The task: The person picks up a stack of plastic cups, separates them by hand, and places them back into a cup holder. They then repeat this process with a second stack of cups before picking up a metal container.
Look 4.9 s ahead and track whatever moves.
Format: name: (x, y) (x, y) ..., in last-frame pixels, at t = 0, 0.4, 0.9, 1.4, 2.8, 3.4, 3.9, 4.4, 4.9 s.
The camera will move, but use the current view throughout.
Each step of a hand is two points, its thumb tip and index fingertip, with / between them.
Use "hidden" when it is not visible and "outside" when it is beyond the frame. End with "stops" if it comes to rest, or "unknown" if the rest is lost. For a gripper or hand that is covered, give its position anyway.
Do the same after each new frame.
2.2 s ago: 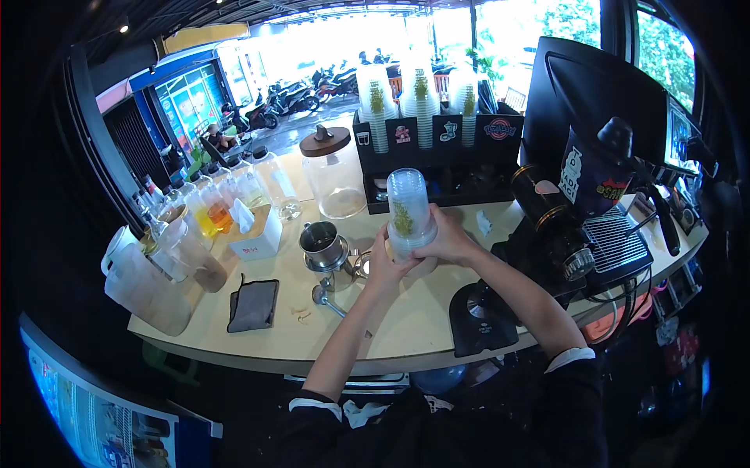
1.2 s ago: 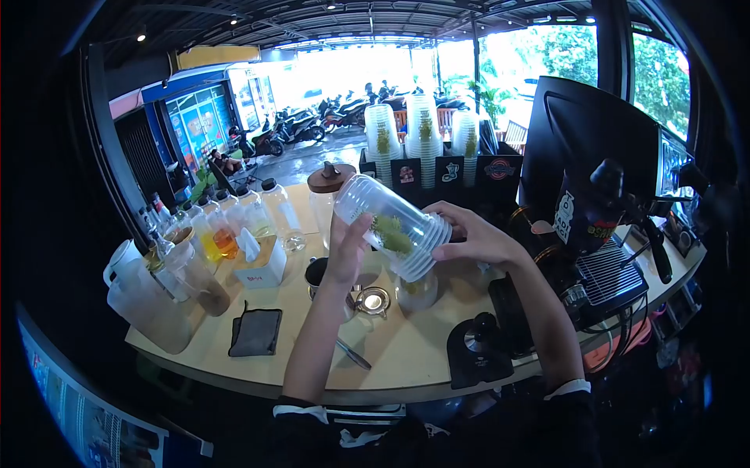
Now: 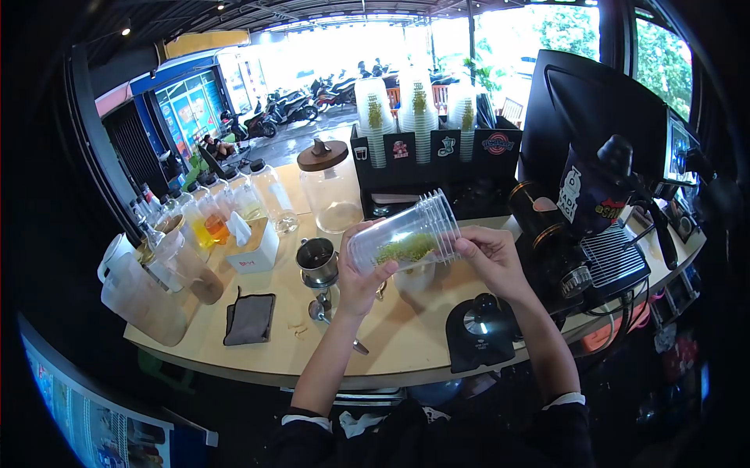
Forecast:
stack of clear plastic cups with yellow logo: (404, 238) (409, 234) (412, 235) (417, 234) (437, 159) (468, 68) (460, 90) (462, 100) (461, 102)
right hand: (456, 241)/(440, 232) (459, 232)/(445, 232) (459, 233)/(447, 232) (460, 237)/(452, 235) (429, 173)/(453, 114) (457, 61)/(475, 33) (450, 83)/(457, 59) (450, 93)/(460, 68) (448, 98)/(464, 66)

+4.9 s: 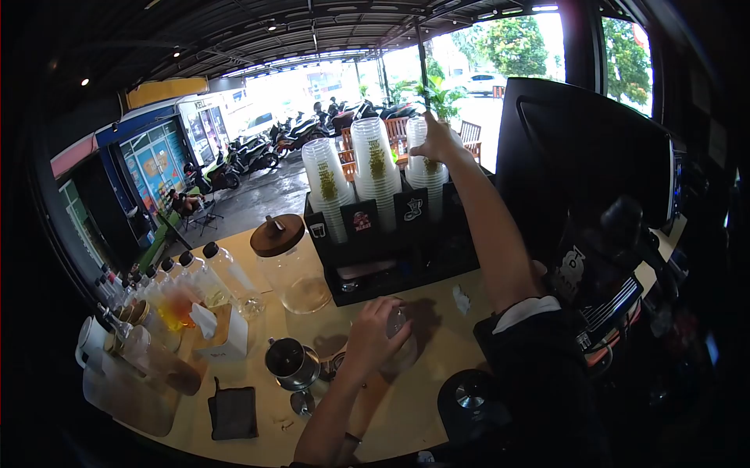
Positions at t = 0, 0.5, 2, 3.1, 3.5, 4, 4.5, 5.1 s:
stack of clear plastic cups with yellow logo: (397, 333) (397, 333) (388, 324) (427, 253) (396, 307) (384, 343) (390, 338) (394, 339)
stack of clear plastic cups with yellow logo: hidden hidden (380, 359) (412, 334) (396, 356) stops
left hand: (410, 320)/(402, 302) (404, 315)/(392, 289) (397, 386)/(358, 342) (422, 375)/(382, 341) (359, 364)/(321, 311) (353, 368)/(325, 320) (363, 368)/(338, 325) (368, 365)/(349, 326)
right hand: (409, 151)/(423, 109) (391, 177)/(401, 128) (386, 380)/(386, 323) (408, 328)/(423, 262) (424, 372)/(408, 308) (431, 315)/(431, 294) (439, 325)/(417, 329) (435, 333)/(419, 330)

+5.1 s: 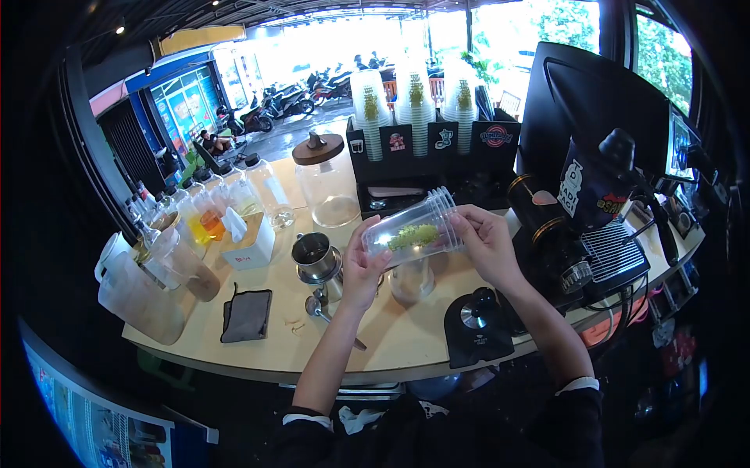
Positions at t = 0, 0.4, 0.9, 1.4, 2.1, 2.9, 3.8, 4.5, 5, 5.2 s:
stack of clear plastic cups with yellow logo: (415, 229) (407, 218) (411, 173) (466, 134) (462, 41) (463, 75) (456, 89) stops
stack of clear plastic cups with yellow logo: (411, 278) (411, 278) (411, 278) (411, 278) (411, 278) (411, 278) (411, 278) (399, 227) (417, 246) (409, 244)
left hand: (389, 248)/(376, 215) (381, 224)/(371, 203) (416, 180)/(386, 149) (455, 174)/(408, 115) (436, 247)/(433, 229) (434, 246)/(434, 230) (430, 228)/(422, 209) (392, 221)/(377, 197) (396, 252)/(385, 216) (392, 258)/(377, 225)
right hand: (452, 213)/(439, 214) (452, 213)/(439, 211) (450, 216)/(454, 194) (433, 148)/(462, 96) (449, 43)/(465, 19) (447, 75)/(457, 50) (416, 102)/(427, 75) (447, 251)/(455, 225) (466, 225)/(455, 226) (447, 246)/(436, 238)

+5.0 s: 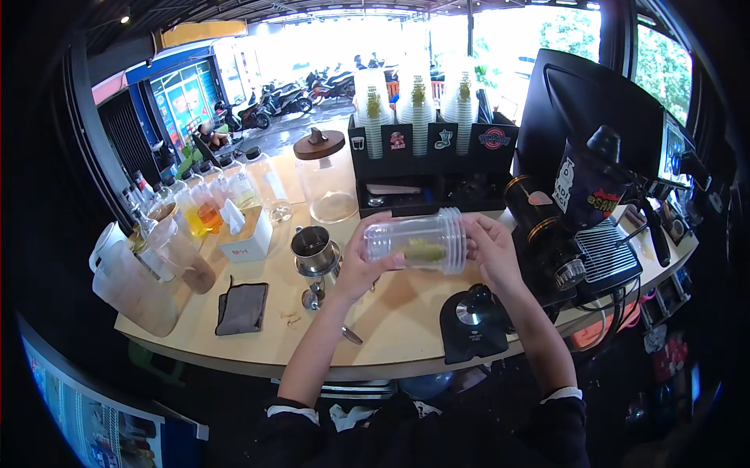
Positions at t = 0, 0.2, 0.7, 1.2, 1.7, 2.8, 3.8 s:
left hand: (397, 245)/(387, 210) (392, 250)/(378, 219) (391, 272)/(371, 223) (397, 275)/(381, 232) (401, 278)/(384, 233) (398, 265)/(383, 238) (398, 260)/(393, 239)
right hand: (465, 220)/(454, 221) (447, 240)/(436, 232) (452, 256)/(441, 245) (466, 256)/(458, 248) (472, 259)/(470, 252) (466, 235)/(460, 219) (470, 227)/(465, 194)

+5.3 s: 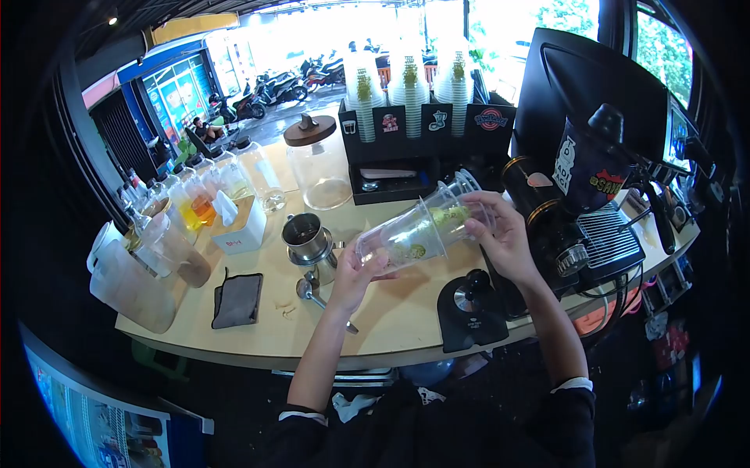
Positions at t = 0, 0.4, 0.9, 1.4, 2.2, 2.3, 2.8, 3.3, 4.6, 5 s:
stack of clear plastic cups with yellow logo: (418, 228) (419, 231) (423, 223) (421, 220) (398, 169) (398, 165) (373, 111) (351, 37) (361, 68) (357, 66)
left hand: (382, 252)/(381, 228) (394, 258)/(384, 223) (383, 231)/(399, 224) (392, 224)/(405, 218) (416, 178)/(390, 149) (417, 177)/(386, 142) (389, 117)/(361, 89) (363, 41)/(336, 20) (371, 68)/(342, 44) (416, 63)/(409, 35)
right hand: (469, 219)/(465, 193) (467, 219)/(457, 194) (461, 217)/(458, 175) (452, 217)/(452, 175) (441, 211)/(462, 172) (445, 203)/(467, 161) (401, 144)/(435, 104) (367, 97)/(393, 72) (395, 77)/(422, 61) (440, 48)/(450, 34)

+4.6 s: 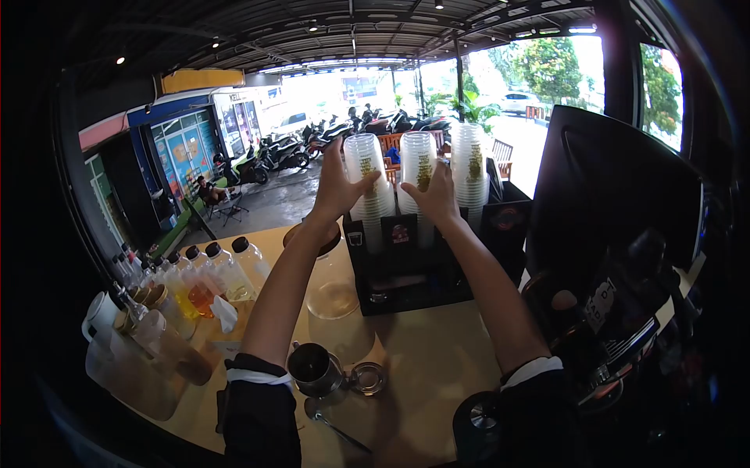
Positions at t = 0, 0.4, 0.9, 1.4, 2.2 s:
left hand: (379, 172)/(346, 139) (430, 166)/(421, 129) (425, 176)/(417, 136) (421, 174)/(420, 138) (252, 416)/(238, 374)
right hand: (406, 180)/(435, 157) (454, 141)/(464, 122) (456, 156)/(468, 117) (433, 175)/(446, 129) (290, 381)/(291, 356)

